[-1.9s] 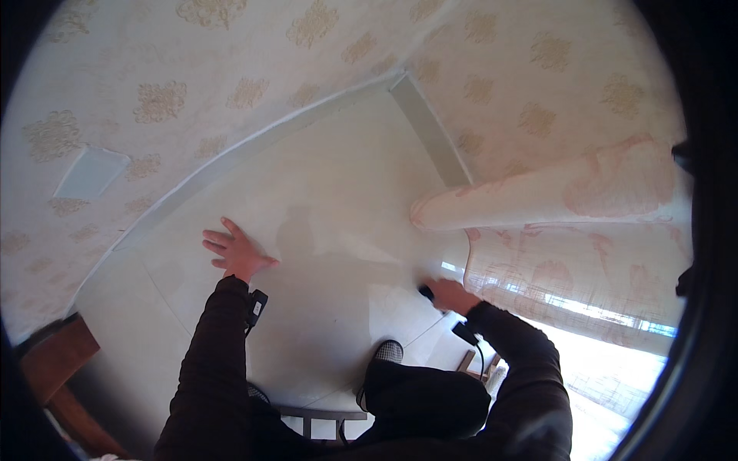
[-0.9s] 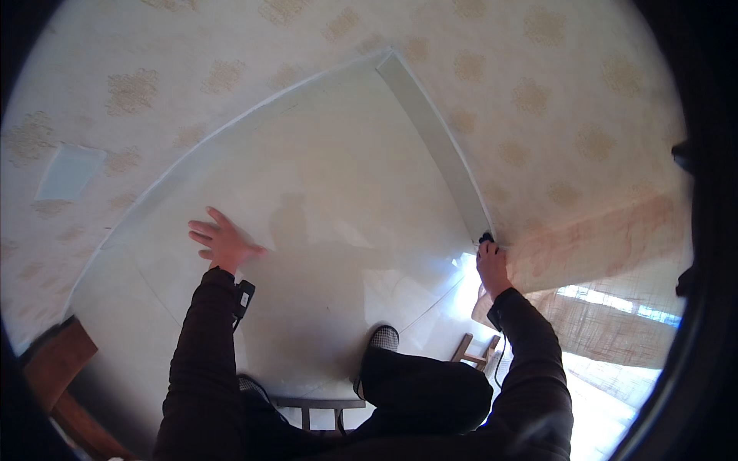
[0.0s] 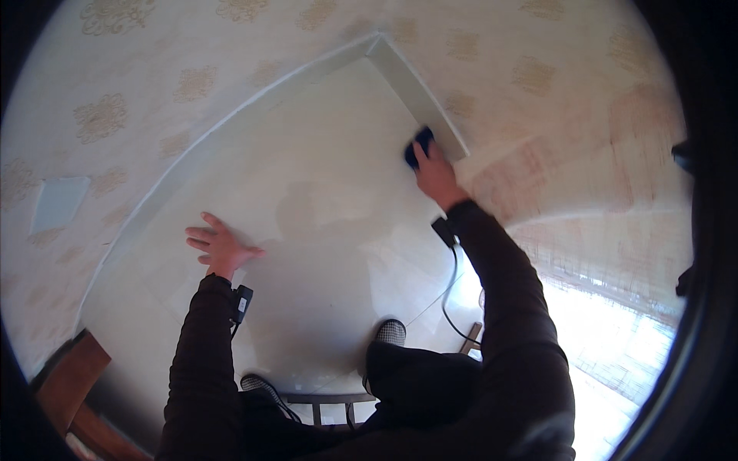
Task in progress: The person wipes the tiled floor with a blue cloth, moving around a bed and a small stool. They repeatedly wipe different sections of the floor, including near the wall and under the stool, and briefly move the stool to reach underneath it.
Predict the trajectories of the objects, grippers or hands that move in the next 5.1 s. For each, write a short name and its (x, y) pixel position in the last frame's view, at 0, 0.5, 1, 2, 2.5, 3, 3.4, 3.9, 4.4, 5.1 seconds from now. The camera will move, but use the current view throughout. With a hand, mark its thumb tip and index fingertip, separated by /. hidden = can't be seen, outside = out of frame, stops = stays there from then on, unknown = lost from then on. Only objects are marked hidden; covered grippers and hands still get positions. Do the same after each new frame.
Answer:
blue cloth: (419, 149) (458, 254) (376, 108) (457, 318) (453, 273) (413, 123) (500, 92) (195, 263) (260, 351) (192, 308)
left hand: (261, 251)/(200, 218) (262, 250)/(199, 217) (261, 252)/(200, 219) (259, 245)/(202, 212) (258, 254)/(240, 229) (239, 217)/(218, 204) (489, 119)/(456, 67) (191, 251)/(174, 233) (248, 348)/(253, 345) (188, 311)/(177, 324)
right hand: (418, 167)/(417, 144) (456, 263)/(473, 243) (357, 116)/(369, 91) (461, 310)/(460, 299) (456, 257)/(464, 261) (435, 98)/(425, 107) (525, 60)/(501, 64) (602, 132)/(581, 107) (583, 146)/(563, 137) (504, 90)/(492, 89)

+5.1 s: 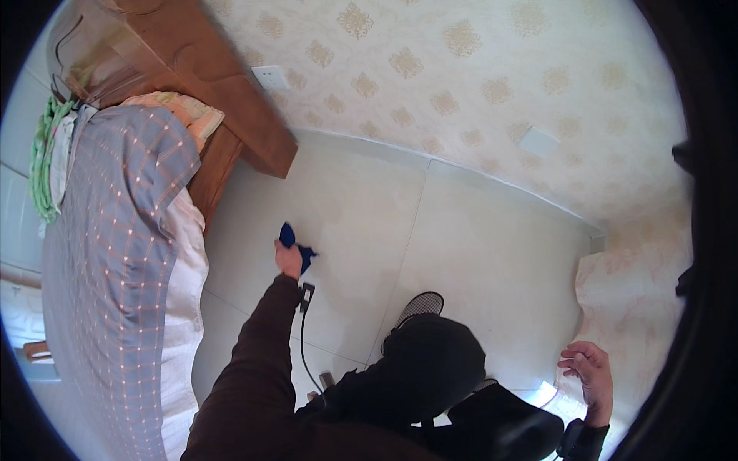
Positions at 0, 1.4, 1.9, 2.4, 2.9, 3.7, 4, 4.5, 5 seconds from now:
blue cloth: (295, 248) (317, 158) (348, 190) (289, 206) (468, 200) (498, 223) (542, 233) (539, 262) (533, 293)
left hand: (292, 245)/(275, 239) (312, 147)/(309, 147) (345, 184)/(345, 172) (298, 211)/(290, 208) (469, 218)/(470, 198) (400, 277)/(409, 249) (395, 274)/(407, 247) (388, 278)/(396, 254) (387, 276)/(397, 252)

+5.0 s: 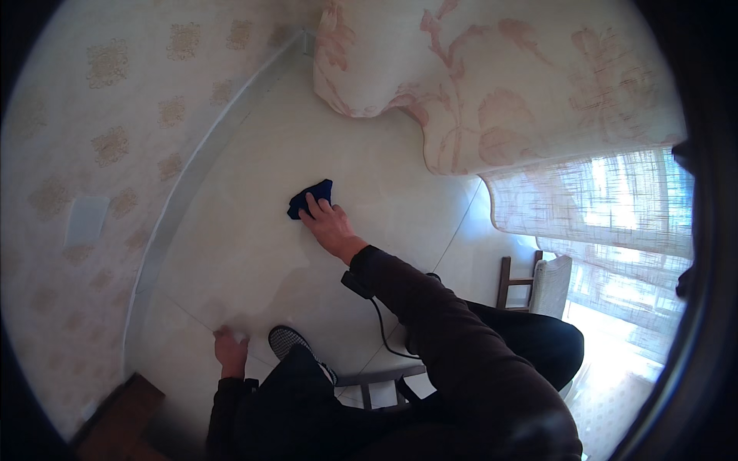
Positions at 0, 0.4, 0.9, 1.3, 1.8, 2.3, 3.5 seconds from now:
blue cloth: (310, 198) (477, 209) (255, 239) (290, 82) (396, 140) (466, 193) (479, 202)
left hand: (247, 341)/(226, 325) (250, 342)/(229, 327) (255, 347)/(229, 330) (256, 351)/(232, 335) (250, 350)/(228, 332) (252, 345)/(226, 325) (263, 370)/(244, 345)
right hand: (318, 222)/(306, 209) (470, 213)/(478, 208) (274, 253)/(262, 252) (293, 99)/(287, 87) (404, 149)/(410, 127) (471, 202)/(471, 188) (472, 207)/(479, 200)

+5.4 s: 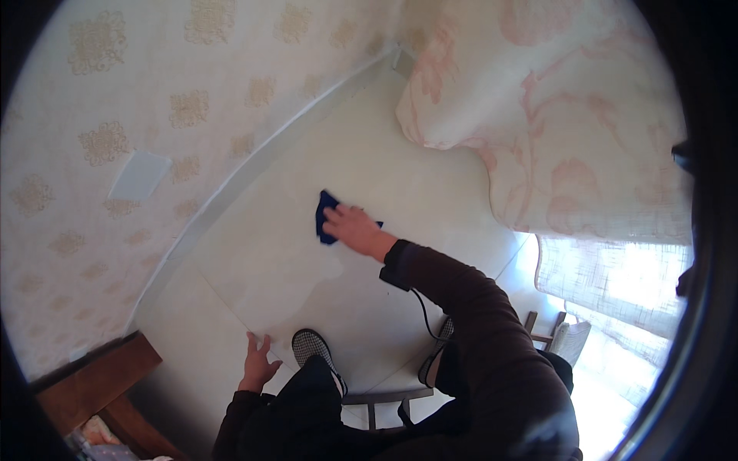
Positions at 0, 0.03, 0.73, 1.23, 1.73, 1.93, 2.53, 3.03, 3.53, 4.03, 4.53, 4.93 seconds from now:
blue cloth: (330, 218) (333, 206) (390, 93) (479, 203) (497, 313) hidden hidden hidden (536, 308) outside outside (219, 429)
left hand: (281, 365)/(267, 336) (281, 366)/(267, 336) (283, 375)/(268, 343) (278, 369)/(264, 339) (263, 371)/(249, 347) (257, 392)/(240, 371) (251, 407)/(238, 393) (255, 410)/(246, 400) (239, 412)/(230, 399) outside/(212, 432) outside/(234, 450) (218, 430)/(215, 418)
right hand: (337, 238)/(328, 234) (341, 225)/(333, 220) (396, 103)/(392, 92) (485, 208)/(485, 189) (504, 313)/(497, 310) (498, 319)/(497, 313) (514, 291)/(516, 288) (527, 282)/(521, 279) (553, 288)/(538, 289) outside outside (298, 446)/(289, 419)

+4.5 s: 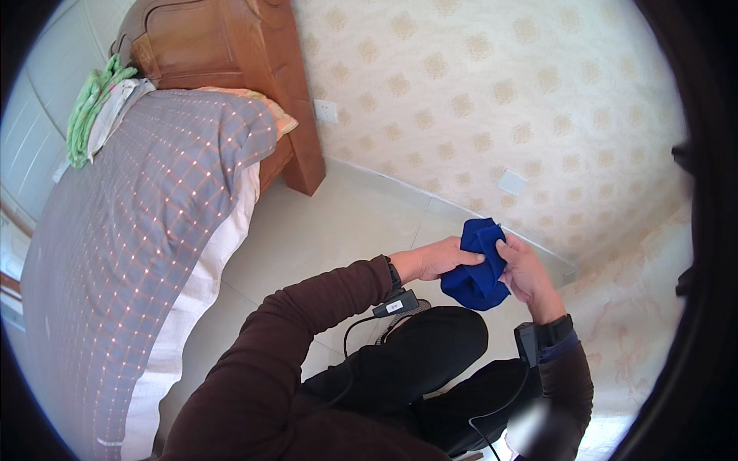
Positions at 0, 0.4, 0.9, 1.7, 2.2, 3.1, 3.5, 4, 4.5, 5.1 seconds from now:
blue cloth: (479, 266) (332, 261) (269, 309) (281, 318) (270, 324) (312, 289) (403, 257) (417, 269) (324, 246) (280, 273)
left hand: (482, 257)/(489, 255) (336, 259)/(342, 256) (269, 308)/(266, 310) (281, 316)/(278, 313) (269, 321)/(264, 321) (315, 291)/(307, 292) (392, 267)/(401, 258) (427, 296)/(433, 271) (339, 255)/(325, 237) (294, 268)/(273, 264)
right hand: (501, 239)/(489, 238) (527, 272)/(521, 270) (528, 295)/(523, 295) (524, 295)/(518, 294) (522, 300)/(516, 298) (525, 324)/(520, 323) (525, 333)/(521, 330) (513, 331)/(510, 330) (505, 333)/(501, 333) (501, 338)/(498, 336)

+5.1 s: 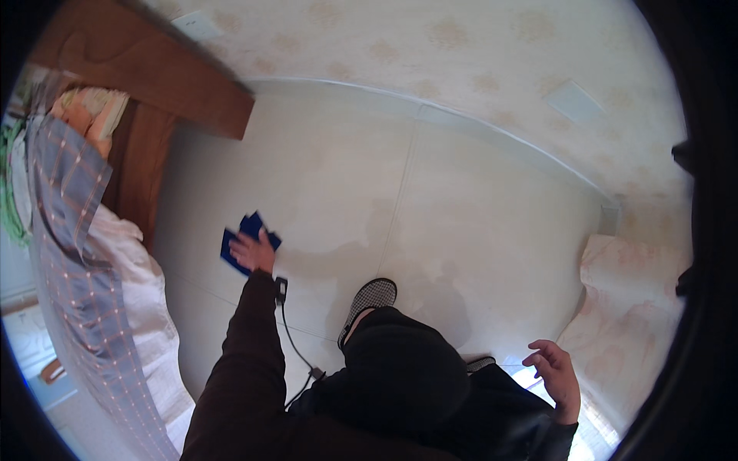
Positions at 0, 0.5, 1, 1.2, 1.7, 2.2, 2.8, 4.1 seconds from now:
blue cloth: (249, 243) (447, 160) (498, 243) (460, 192) (501, 197) (506, 325) (492, 248) (452, 253)
left hand: (264, 231)/(238, 234) (464, 184)/(460, 150) (489, 274)/(511, 250) (472, 219)/(475, 185) (506, 226)/(513, 194) (509, 322)/(519, 312) (472, 257)/(491, 245) (432, 261)/(443, 247)
right hand: (535, 360)/(531, 350) (531, 404)/(536, 384) (527, 425)/(539, 403) (531, 419)/(541, 399) (532, 430)/(542, 410) (535, 440)/(546, 418) (532, 427)/(543, 405) (532, 418)/(542, 402)

